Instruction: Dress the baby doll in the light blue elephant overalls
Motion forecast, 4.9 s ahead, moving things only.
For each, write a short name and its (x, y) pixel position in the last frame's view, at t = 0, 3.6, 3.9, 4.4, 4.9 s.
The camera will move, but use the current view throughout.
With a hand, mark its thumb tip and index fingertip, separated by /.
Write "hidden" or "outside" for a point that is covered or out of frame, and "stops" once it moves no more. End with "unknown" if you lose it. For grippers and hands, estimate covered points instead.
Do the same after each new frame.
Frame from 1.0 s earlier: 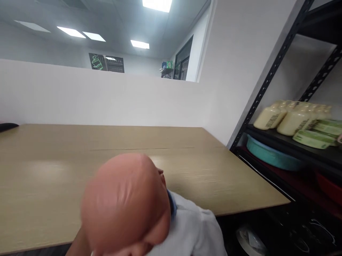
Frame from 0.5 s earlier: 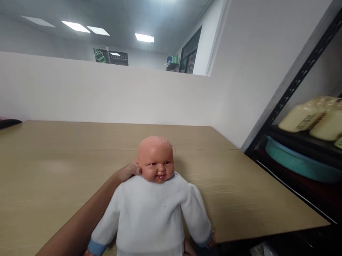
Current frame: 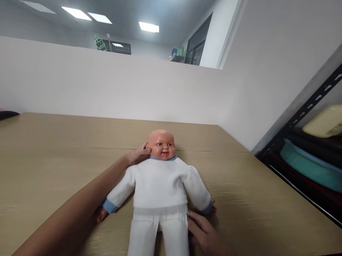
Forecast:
baby doll in white outfit: (159, 196) (158, 167) stops
left hand: (151, 150)/(161, 142) outside outside outside outside

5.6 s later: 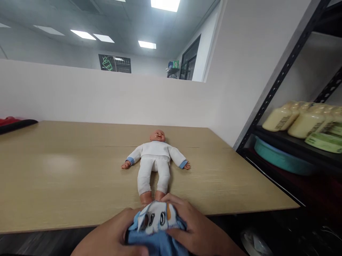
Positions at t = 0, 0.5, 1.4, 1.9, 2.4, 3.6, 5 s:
light blue elephant overalls: (157, 233) (150, 228) (153, 215) (150, 206) (149, 208) (148, 204) (151, 173)
left hand: (146, 252)/(151, 220) (149, 207)/(152, 193) (133, 215)/(147, 199) (134, 202)/(147, 200) (138, 197)/(140, 188) (138, 200)/(139, 184) (142, 156)/(139, 163)
right hand: (165, 237)/(153, 214) outside/(149, 213) (156, 196)/(151, 190) (152, 199)/(148, 189) (141, 209)/(141, 188) (153, 208)/(148, 187) (161, 159)/(161, 157)

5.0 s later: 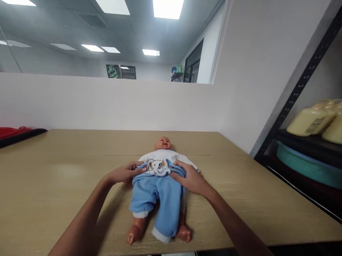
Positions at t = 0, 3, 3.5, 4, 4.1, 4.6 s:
light blue elephant overalls: (159, 191) (168, 224) (173, 215) (174, 196) (175, 194) (175, 188)
left hand: (147, 171)/(145, 178) (179, 235)/(182, 219) (185, 214)/(188, 204) (187, 187)/(186, 186) (185, 176)/(182, 187) (181, 171)/(187, 172)

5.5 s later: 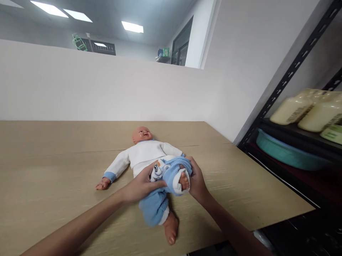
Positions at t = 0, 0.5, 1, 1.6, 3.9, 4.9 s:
baby doll in white outfit: (149, 159) (149, 159) (149, 158) (146, 154) (145, 157) (141, 155)
light blue elephant overalls: (164, 185) (161, 182) (163, 186) (152, 180) (144, 176) (141, 174)
left hand: (172, 183)/(171, 164) (165, 172)/(166, 164) (154, 182)/(150, 171) (136, 166)/(135, 169) unknown
right hand: (179, 166)/(180, 167) (177, 161)/(175, 160) (180, 168)/(176, 166) (159, 156)/(159, 157) (167, 158)/(162, 157) (149, 153)/(150, 156)

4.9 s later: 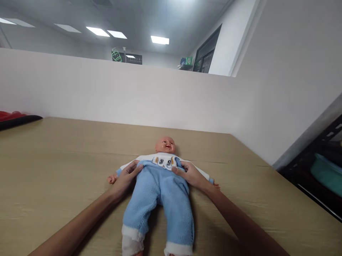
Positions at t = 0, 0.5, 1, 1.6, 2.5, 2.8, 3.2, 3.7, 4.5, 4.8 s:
baby doll in white outfit: (162, 168) (162, 170) (162, 170) (160, 174) (161, 174) (161, 174) (161, 176) (161, 174) (161, 171) (160, 170)
left hand: (145, 166)/(147, 166) (145, 166)/(145, 165) (136, 164)/(135, 164) (138, 173)/(143, 172) (141, 157)/(141, 159) (143, 157)/(138, 158) (140, 174)/(138, 168) (138, 178)/(141, 162) (142, 176)/(147, 167) (134, 172)/(137, 160)
right hand: (171, 168)/(171, 170) (173, 167)/(173, 160) (172, 149)/(168, 150) (133, 166)/(131, 163) (148, 159)/(147, 165) (146, 158)/(148, 156) (143, 161)/(145, 161) (141, 165)/(141, 159) (140, 157)/(141, 158) (150, 150)/(150, 151)

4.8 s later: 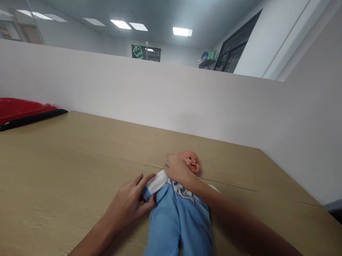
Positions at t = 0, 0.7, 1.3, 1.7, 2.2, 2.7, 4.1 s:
baby doll in white outfit: (181, 196) (175, 199) (176, 202) (177, 200) (179, 201) (179, 203) (173, 203)
light blue elephant overalls: (179, 218) (174, 220) (184, 228) (182, 229) (182, 235) (181, 235) (172, 230)
left hand: (152, 195)/(155, 180) (144, 184)/(140, 185) (184, 194)/(187, 189) (212, 216)/(210, 216) (206, 221)/(220, 232) (212, 193)/(207, 198) (191, 181)/(188, 178)
right hand: (169, 165)/(168, 164) (202, 216)/(203, 218) (224, 218)/(222, 197) (224, 211)/(233, 199) (205, 196)/(201, 199) (211, 218)/(201, 213) (198, 180)/(192, 182)

